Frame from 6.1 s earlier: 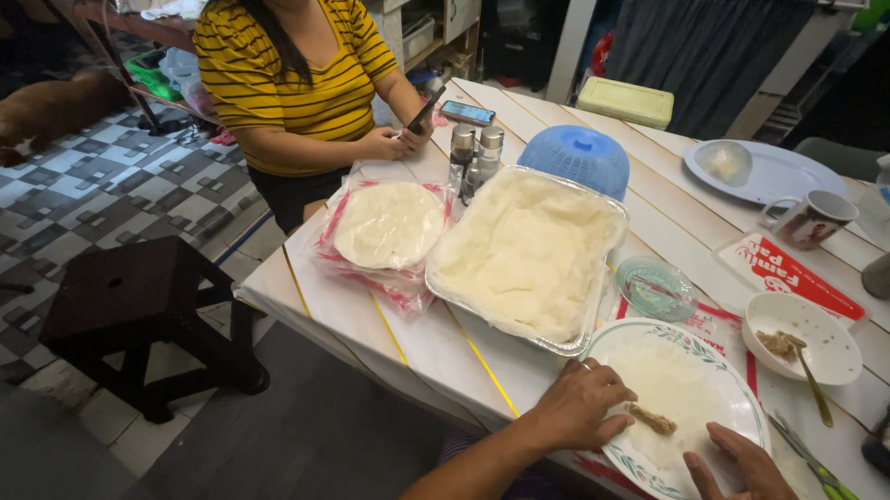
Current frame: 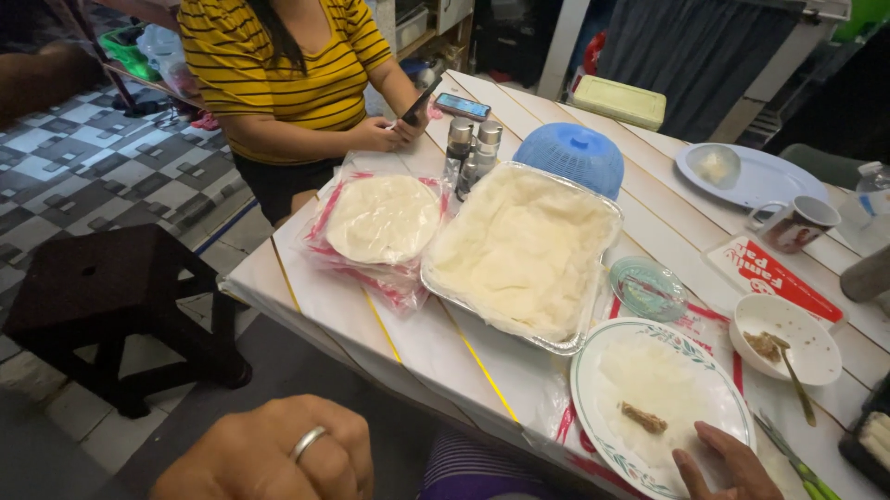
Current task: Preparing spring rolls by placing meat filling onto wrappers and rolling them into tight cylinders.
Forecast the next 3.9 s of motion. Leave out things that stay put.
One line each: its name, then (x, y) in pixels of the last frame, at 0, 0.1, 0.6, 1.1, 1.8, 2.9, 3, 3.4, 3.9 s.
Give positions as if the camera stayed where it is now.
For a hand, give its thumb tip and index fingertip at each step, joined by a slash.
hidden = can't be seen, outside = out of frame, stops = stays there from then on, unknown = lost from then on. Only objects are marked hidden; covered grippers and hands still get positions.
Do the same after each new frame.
left hand: outside outside (569, 416)/(585, 387) (599, 403)/(606, 387) stops

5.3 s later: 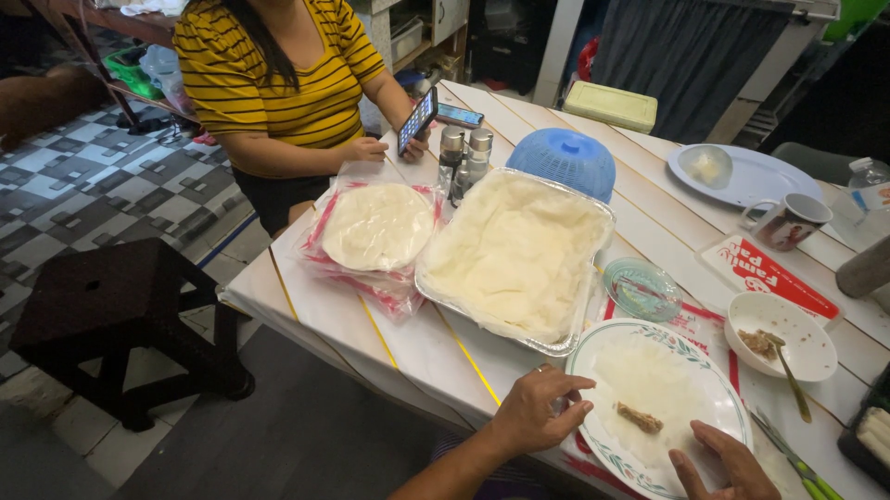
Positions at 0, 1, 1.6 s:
left hand: (590, 405)/(593, 388) (480, 354)/(478, 316) (401, 292)/(407, 257)

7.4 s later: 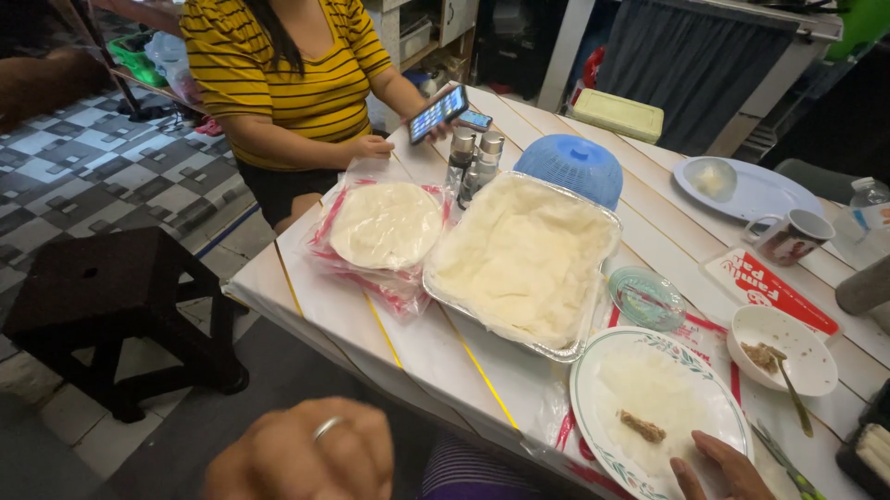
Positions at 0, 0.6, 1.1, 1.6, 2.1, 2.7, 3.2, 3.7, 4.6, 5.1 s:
left hand: outside (432, 399)/(464, 366) (470, 372)/(491, 351) (570, 402)/(576, 385) (574, 392)/(580, 376) (601, 418)/(611, 403) (610, 423)/(619, 408) (607, 420)/(619, 411) stops
right hand: (671, 459)/(695, 436) (671, 459)/(697, 434) (673, 458)/(695, 434) (673, 458)/(695, 434) (653, 434)/(673, 405) (652, 443)/(665, 409) (640, 428)/(644, 415) (634, 421)/(635, 413) (637, 427)/(641, 405) (647, 434)/(648, 417)

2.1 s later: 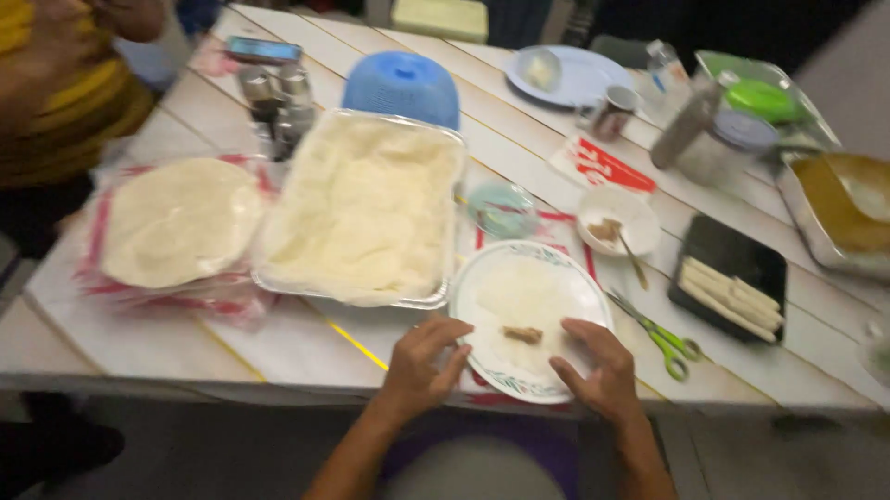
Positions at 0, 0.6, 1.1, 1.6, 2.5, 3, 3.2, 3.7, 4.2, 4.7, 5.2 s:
brown meat filling strip: (523, 335) (523, 335) (545, 348) (539, 345) (542, 346) (542, 347) (540, 345) (535, 343) (544, 347) stops
left hand: (467, 347)/(469, 330) (503, 360)/(509, 342) (514, 361)/(520, 343) (511, 359)/(522, 345) (509, 358)/(522, 345) (508, 358)/(520, 345) (508, 359)/(520, 345) (509, 359)/(521, 345) (509, 359)/(521, 339) stops
right hand: (553, 358)/(565, 326) (553, 368)/(559, 332) (542, 355)/(544, 341) (536, 350)/(536, 341) (539, 356)/(539, 333) (549, 358)/(549, 341) (548, 356)/(548, 343) (537, 348)/(538, 341) (553, 363)/(556, 324) (617, 352)/(615, 323) (598, 351)/(592, 325)

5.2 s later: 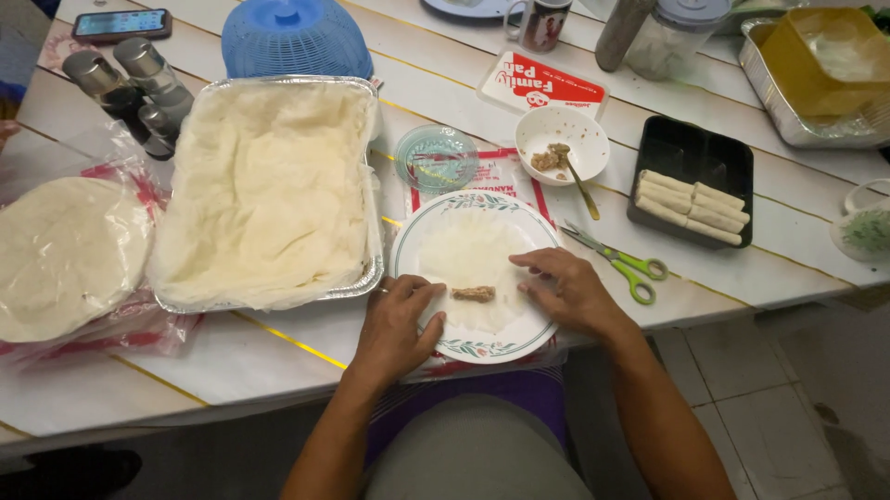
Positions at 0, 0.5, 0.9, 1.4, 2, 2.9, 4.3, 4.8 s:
right hand: (522, 285)/(511, 260) (478, 307)/(475, 289) (481, 304)/(479, 285) (481, 304)/(479, 289) (477, 303)/(475, 291) (485, 308)/(478, 284) (481, 302)/(477, 289) (478, 302)/(476, 285)

